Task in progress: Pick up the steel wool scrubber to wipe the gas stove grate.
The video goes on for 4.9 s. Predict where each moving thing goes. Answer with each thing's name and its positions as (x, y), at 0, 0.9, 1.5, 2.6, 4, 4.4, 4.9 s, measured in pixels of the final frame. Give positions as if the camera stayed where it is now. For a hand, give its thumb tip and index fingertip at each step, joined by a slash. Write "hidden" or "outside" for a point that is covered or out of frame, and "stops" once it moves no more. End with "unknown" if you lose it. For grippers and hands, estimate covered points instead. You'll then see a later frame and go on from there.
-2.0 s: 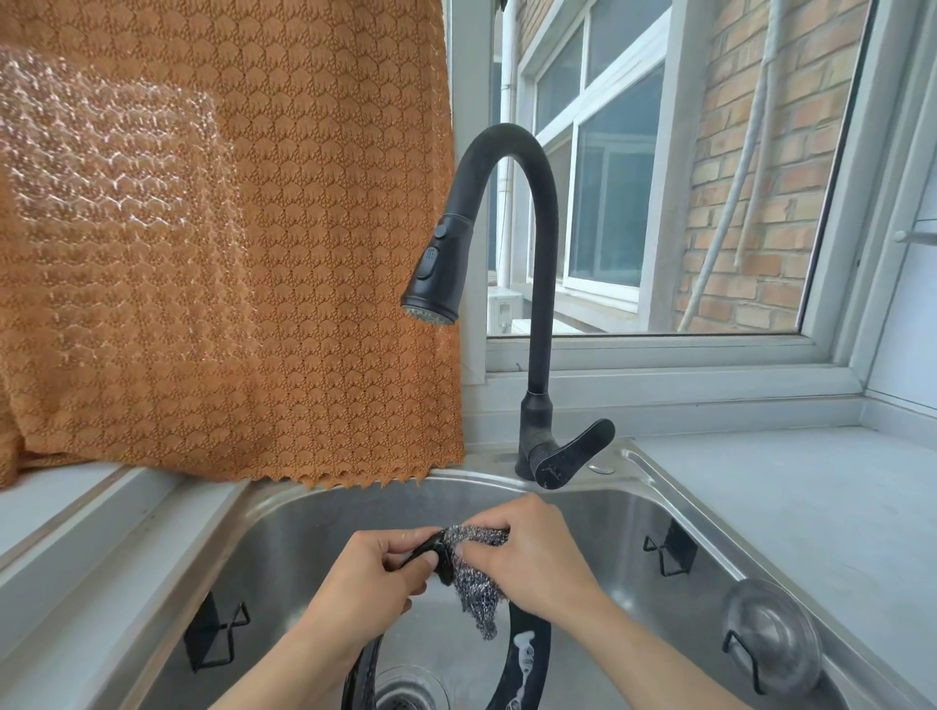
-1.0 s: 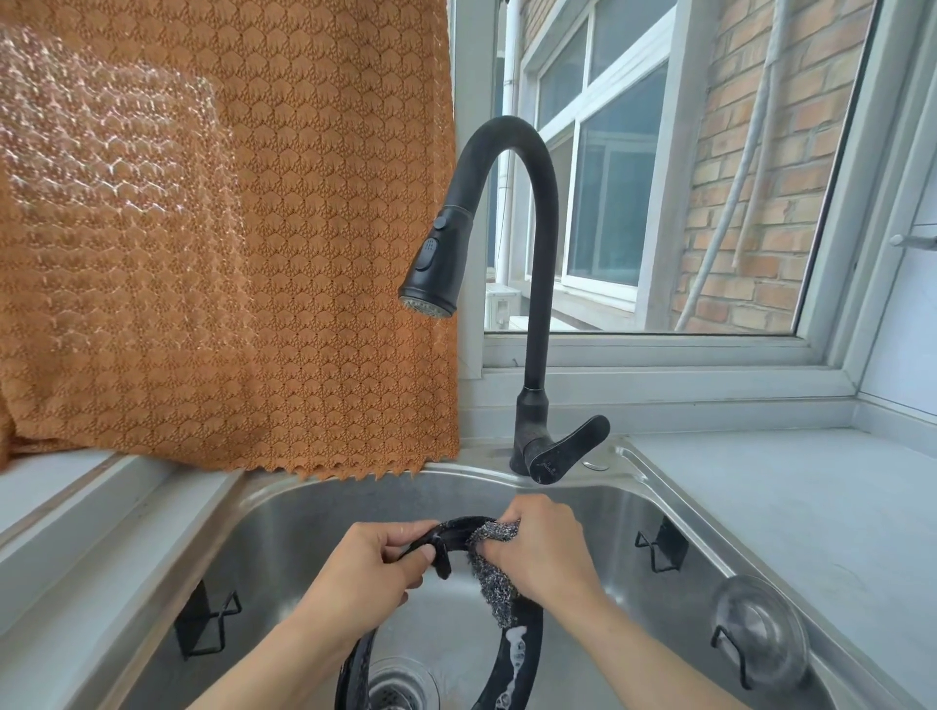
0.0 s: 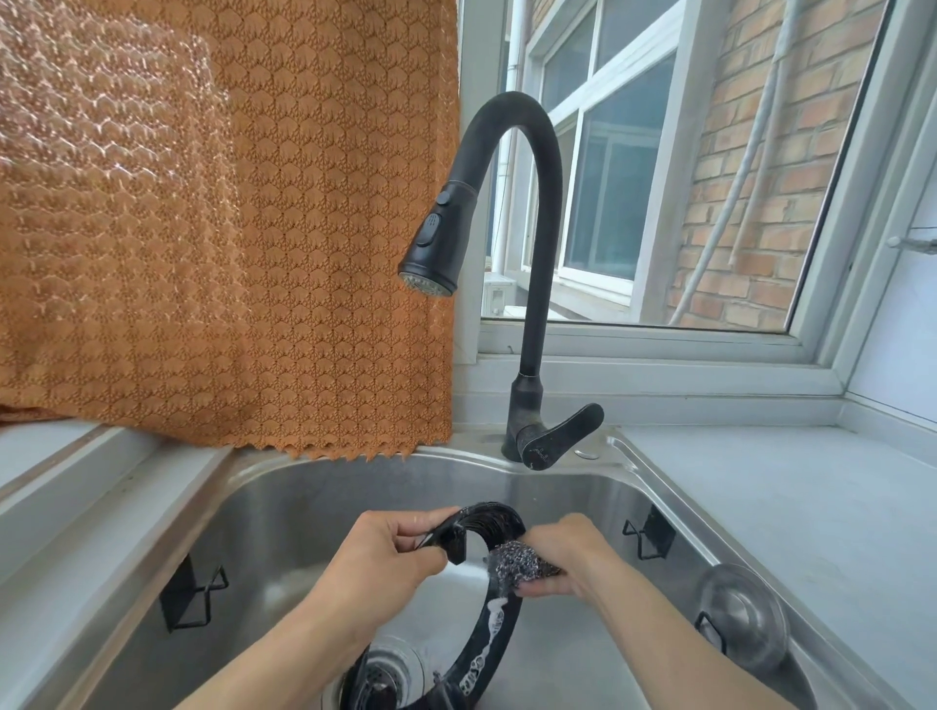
steel wool scrubber: (514, 564) (507, 559) (481, 543) (472, 552) (458, 517) (446, 515) (488, 526)
left hand: (442, 550)/(470, 511) (432, 551)/(462, 509) (416, 561)/(460, 507) (407, 558)/(445, 509) (390, 558)/(431, 513) (385, 559)/(421, 509) (390, 563)/(438, 515)
right hand: (510, 568)/(516, 565) (498, 554)/(502, 558) (471, 542)/(467, 542) (466, 546)/(473, 542) (436, 514)/(455, 490) (438, 530)/(447, 504) (472, 520)/(501, 498)

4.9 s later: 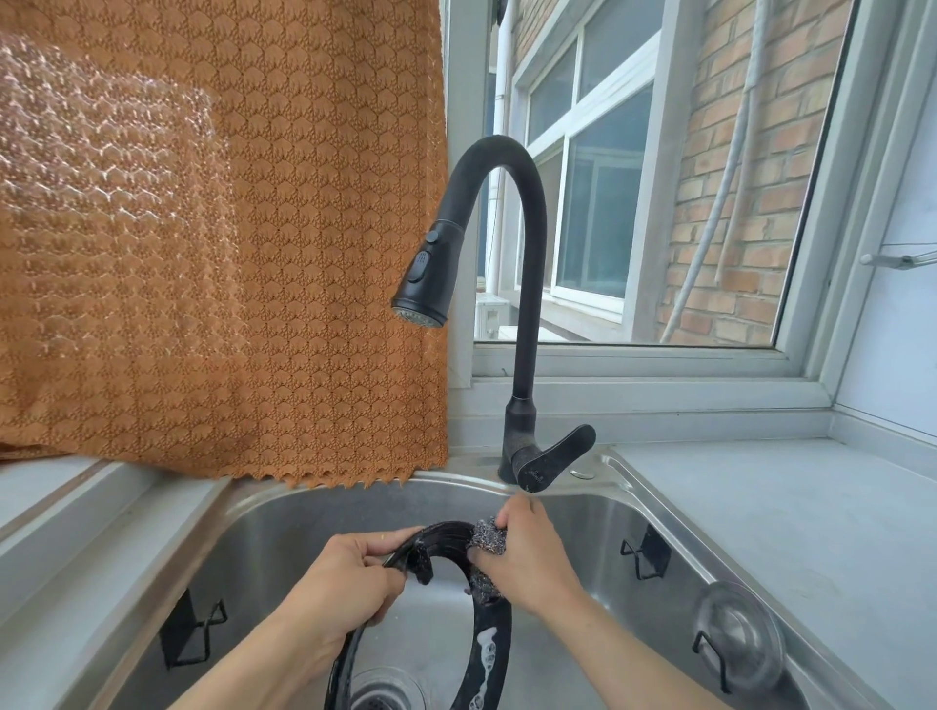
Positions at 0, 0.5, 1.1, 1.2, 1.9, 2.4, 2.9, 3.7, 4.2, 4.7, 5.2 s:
black ring-shaped stove grate: (490, 641) (488, 639) (496, 644) (496, 643) (493, 642) (482, 637) (489, 638) (494, 653) (513, 631) (481, 661) (474, 647)
steel wool scrubber: (486, 550) (465, 574) (461, 578) (468, 575) (489, 584) (451, 547) (492, 558) (500, 602) (472, 567) (437, 579) (489, 574)
left hand: (389, 592)/(435, 542) (385, 584)/(430, 536) (394, 589)/(445, 535) (393, 591)/(445, 535) (389, 593)/(441, 540) (381, 586)/(429, 537) (384, 585)/(429, 537) (386, 599)/(445, 543) (410, 629)/(397, 605) (407, 570)/(406, 580) (420, 563)/(422, 540)
right hand: (470, 545)/(498, 522) (443, 567)/(469, 554) (443, 555)/(472, 546) (442, 555)/(479, 548) (488, 568)/(502, 570) (426, 545)/(427, 526) (477, 534)/(485, 519) (496, 584)/(498, 591) (478, 533)/(484, 547) (430, 530)/(454, 544) (474, 538)/(486, 535)

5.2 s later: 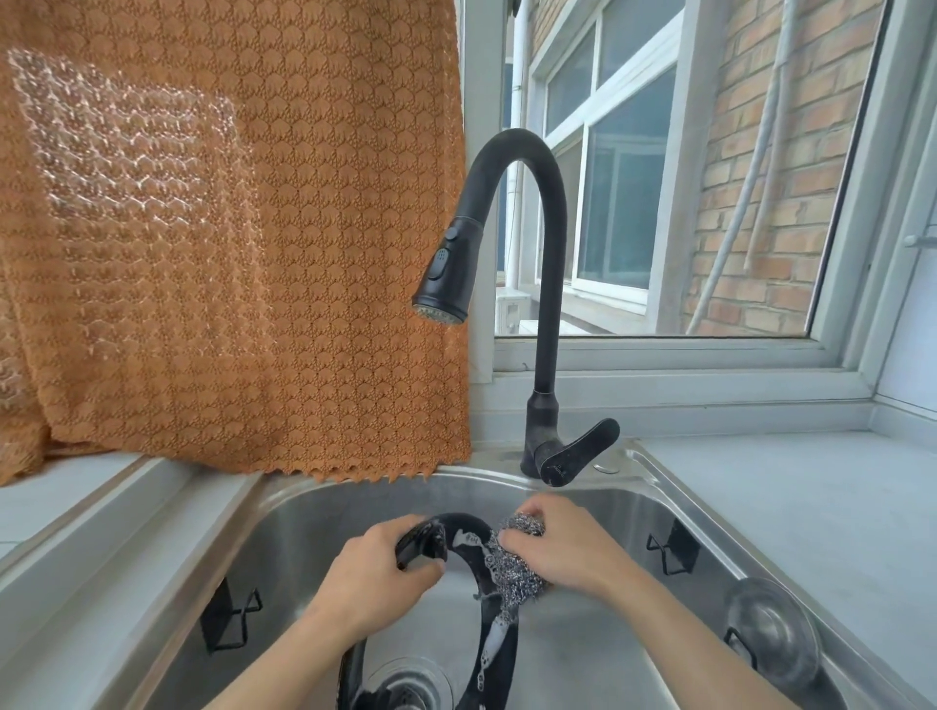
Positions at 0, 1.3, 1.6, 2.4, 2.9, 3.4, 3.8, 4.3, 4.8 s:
black ring-shaped stove grate: (499, 638) (511, 632) (511, 642) (518, 644) (515, 638) (519, 637) (518, 647) (512, 646) (506, 649)
steel wool scrubber: (512, 567) (477, 552) (468, 551) (515, 589) (475, 540) (494, 532) (541, 583) (543, 560) (524, 564)
left hand: (444, 556)/(445, 533) (447, 569)/(439, 553) (432, 567)/(427, 561) (438, 567)/(436, 558) (436, 563)/(426, 555) (435, 564)/(437, 553) (435, 565)/(438, 557) (433, 569)/(432, 558) (425, 568)/(425, 555)
right hand: (497, 532)/(509, 528) (461, 552)/(481, 532) (454, 556)/(453, 528) (517, 575)/(533, 572) (467, 520)/(472, 500) (484, 509)/(488, 491) (540, 549)/(558, 551) (532, 542)/(542, 548) (508, 548)/(513, 523)

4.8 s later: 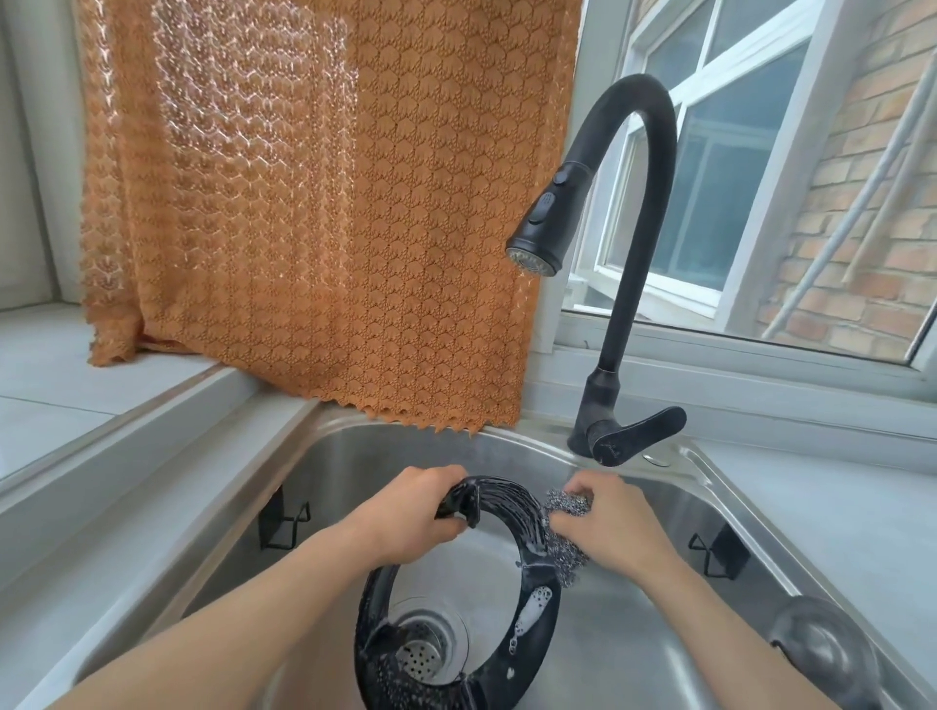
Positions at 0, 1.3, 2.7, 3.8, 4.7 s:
black ring-shaped stove grate: (536, 608) (541, 623) (540, 605) (511, 606) (497, 598)
steel wool scrubber: (564, 533) (536, 580) (501, 540) (501, 548) (539, 554)
left hand: (466, 515)/(467, 504) (468, 494)/(480, 510) (462, 495)/(464, 509) (462, 493)/(470, 505) (448, 491)/(448, 510)
right hand: (550, 515)/(558, 492) (540, 554)/(558, 555) (501, 510)/(505, 528) (520, 547)/(520, 549) (561, 539)/(554, 540)

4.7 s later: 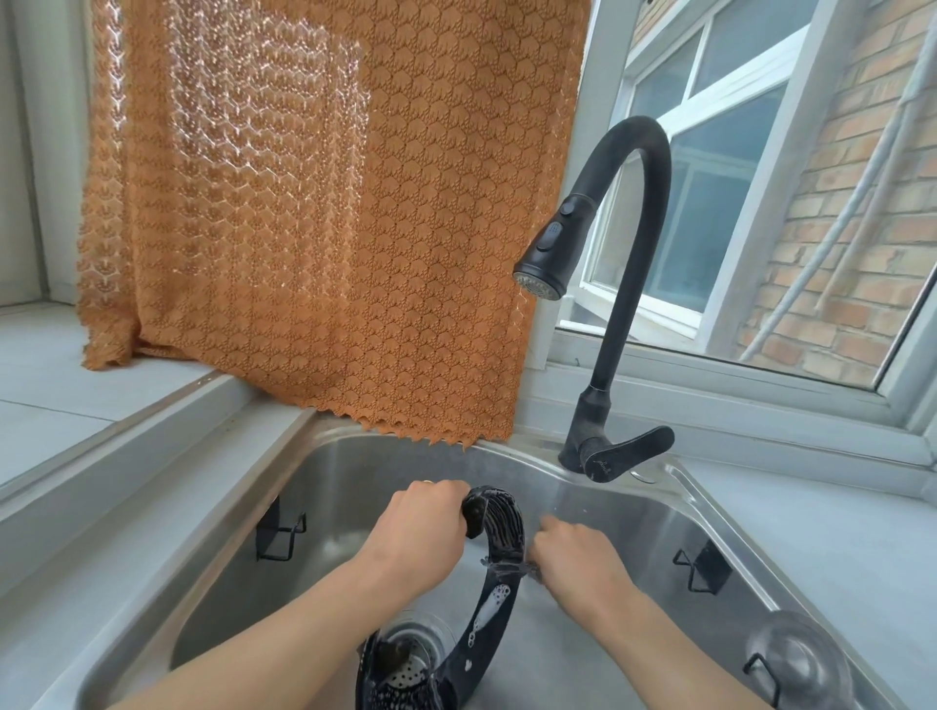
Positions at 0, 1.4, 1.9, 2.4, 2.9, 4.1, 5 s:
black ring-shaped stove grate: (493, 612) (496, 609) (501, 609) (502, 613) (511, 622) (516, 611) (526, 611)
steel wool scrubber: (531, 568) (516, 522) (501, 506) (514, 554) (524, 579) (518, 500) (570, 572)
left hand: (446, 505)/(446, 523) (443, 500)/(445, 517) (444, 503)/(451, 520) (461, 503)/(458, 523) (478, 511)/(479, 531) (459, 503)/(465, 523) (466, 506)/(477, 530)
right hand: (553, 553)/(545, 554) (535, 578)/(534, 534) (497, 512)/(511, 502) (503, 535)/(530, 539) (517, 573)/(528, 576) (501, 500)/(492, 478) (557, 553)/(555, 531)

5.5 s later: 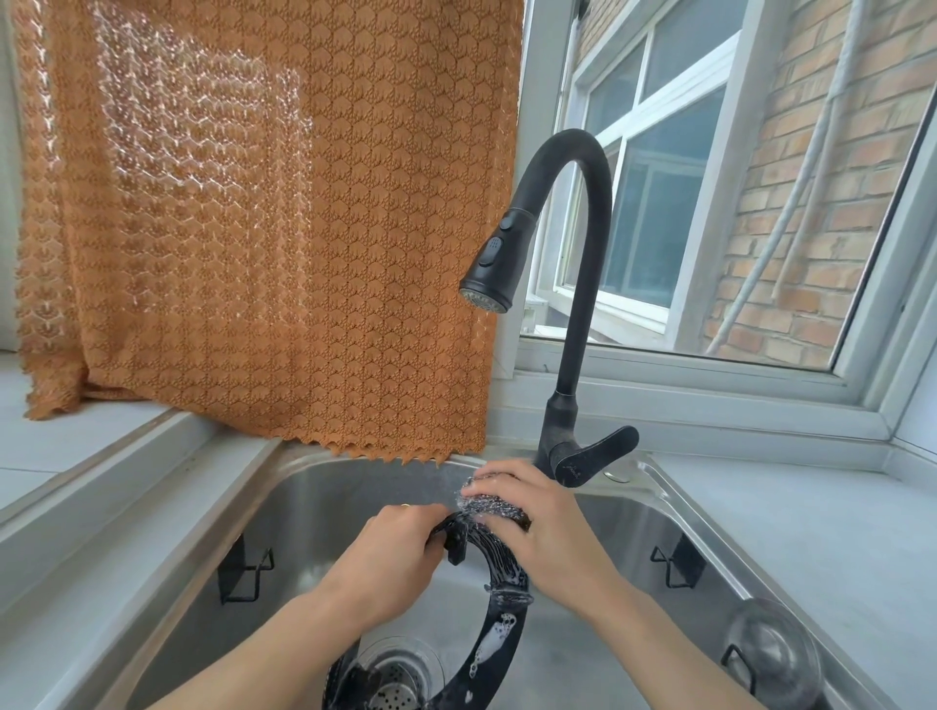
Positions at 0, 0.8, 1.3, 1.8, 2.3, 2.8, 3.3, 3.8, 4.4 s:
black ring-shaped stove grate: (502, 627) (502, 631) (493, 630) (503, 633) (503, 631) (504, 626) (501, 627) (499, 632) (495, 646)
steel wool scrubber: (492, 508) (540, 566) (492, 532) (490, 529) (532, 592) (549, 585) (553, 588) (535, 587) (513, 601)
right hand: (481, 514)/(466, 492) (526, 548)/(521, 526) (469, 549)/(473, 523) (469, 543)/(483, 516) (501, 581)/(537, 544) (555, 570)/(553, 539) (542, 574)/(556, 534) (512, 578)/(544, 538) (480, 589)/(538, 560)

